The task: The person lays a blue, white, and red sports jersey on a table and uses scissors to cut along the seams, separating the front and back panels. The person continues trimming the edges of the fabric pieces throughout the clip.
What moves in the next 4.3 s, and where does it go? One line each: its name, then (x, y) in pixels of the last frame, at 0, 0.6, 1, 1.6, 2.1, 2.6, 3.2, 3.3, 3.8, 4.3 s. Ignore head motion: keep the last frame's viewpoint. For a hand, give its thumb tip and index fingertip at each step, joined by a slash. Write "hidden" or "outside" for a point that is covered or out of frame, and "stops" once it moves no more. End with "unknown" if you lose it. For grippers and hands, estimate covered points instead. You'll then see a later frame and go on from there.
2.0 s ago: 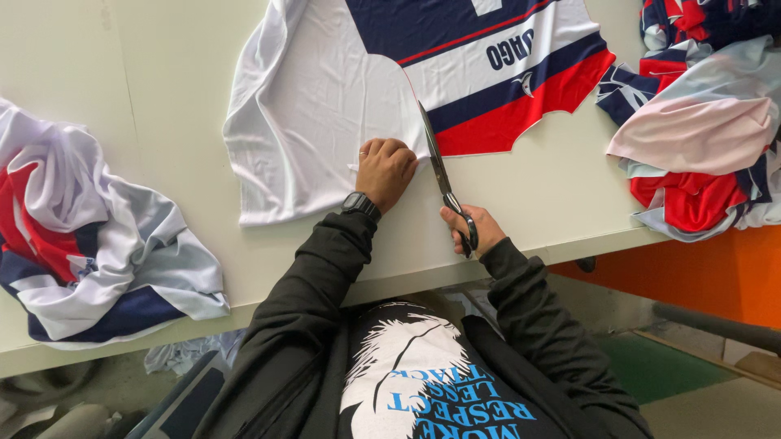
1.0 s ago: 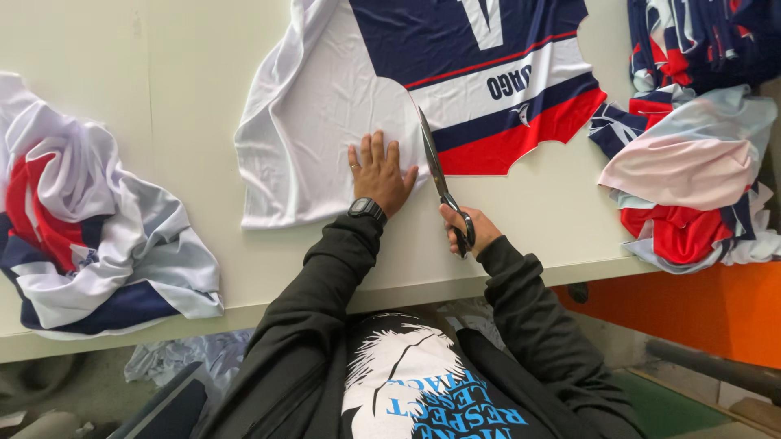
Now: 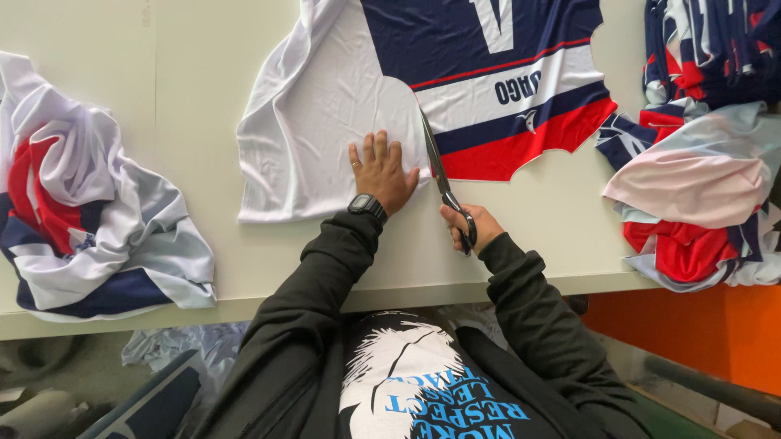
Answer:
black-handled scissors: (443, 184) (444, 173) (451, 171) (463, 168) (473, 151) (477, 146) (481, 138) (486, 136) (485, 114) (489, 107)
navy, white and red number 4 jersey panel: (417, 73) (414, 70) (414, 71) (427, 70) (430, 68) (433, 68) (433, 66) (435, 65) (431, 53) (437, 49)
left hand: (417, 171)/(395, 145) (421, 166)/(393, 133) (421, 167)/(392, 134) (426, 168)/(397, 135) (430, 157)/(396, 130) (433, 154)/(398, 127) (434, 152)/(399, 126) (435, 152)/(400, 126) (433, 148)/(398, 122) (437, 146)/(400, 120)
right hand: (442, 207)/(452, 229) (446, 191)/(455, 213) (451, 189)/(462, 207) (467, 188)/(480, 205) (483, 169)/(497, 188) (486, 162)/(503, 177) (493, 158)/(515, 168) (496, 156)/(517, 164) (510, 125)/(522, 139) (513, 114)/(525, 128)

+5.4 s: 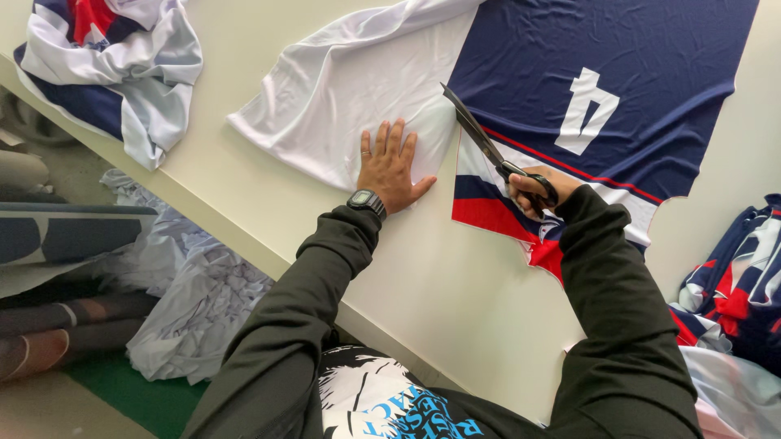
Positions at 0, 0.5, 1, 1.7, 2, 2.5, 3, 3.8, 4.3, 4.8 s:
black-handled scissors: (497, 157) (501, 151) (510, 142) (515, 129) (516, 126) (520, 121) (554, 166) (541, 211) (544, 235) (463, 221)
navy, white and red number 4 jersey panel: (486, 85) (487, 83) (490, 79) (488, 68) (487, 68) (490, 69) (489, 83) (514, 80) (524, 64) (506, 83)
left hand: (431, 180)/(412, 132) (431, 180)/(411, 132) (432, 177)/(412, 129) (432, 173)/(412, 125) (432, 172)/(412, 123) (432, 172)/(411, 123) (412, 186)/(401, 157) outside outside (323, 175)/(339, 134)
right hand: (512, 174)/(516, 194) (515, 173)/(526, 187) (527, 166)/(540, 176) (537, 156)/(552, 160) (540, 154)/(553, 156) (546, 155)/(555, 152) (543, 217)/(569, 204) (505, 235)/(537, 248) (507, 244)/(544, 258) (442, 250)/(480, 247)

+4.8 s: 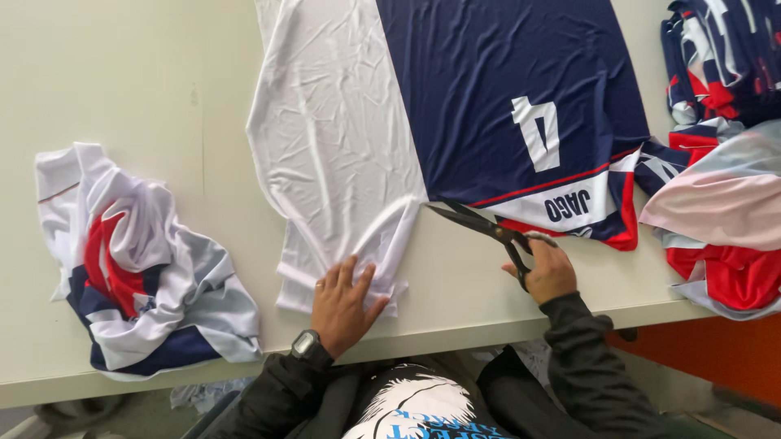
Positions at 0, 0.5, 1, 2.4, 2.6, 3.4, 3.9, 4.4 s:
black-handled scissors: (498, 233) (521, 264) (530, 289) (480, 312) (472, 298) (464, 280) stops
navy, white and red number 4 jersey panel: (445, 128) (441, 159) (440, 172) (434, 179) (438, 191) (441, 196) stops
left hand: (381, 297)/(367, 261) (365, 294)/(348, 252) (383, 306)/(376, 267) (368, 253)/(332, 219) (413, 247)/(385, 211) stops
right hand: (502, 267)/(528, 242) (521, 302)/(550, 280) (517, 342)/(537, 320) (489, 347)/(491, 357) (479, 329)/(482, 341) (468, 304)/(474, 321) stops

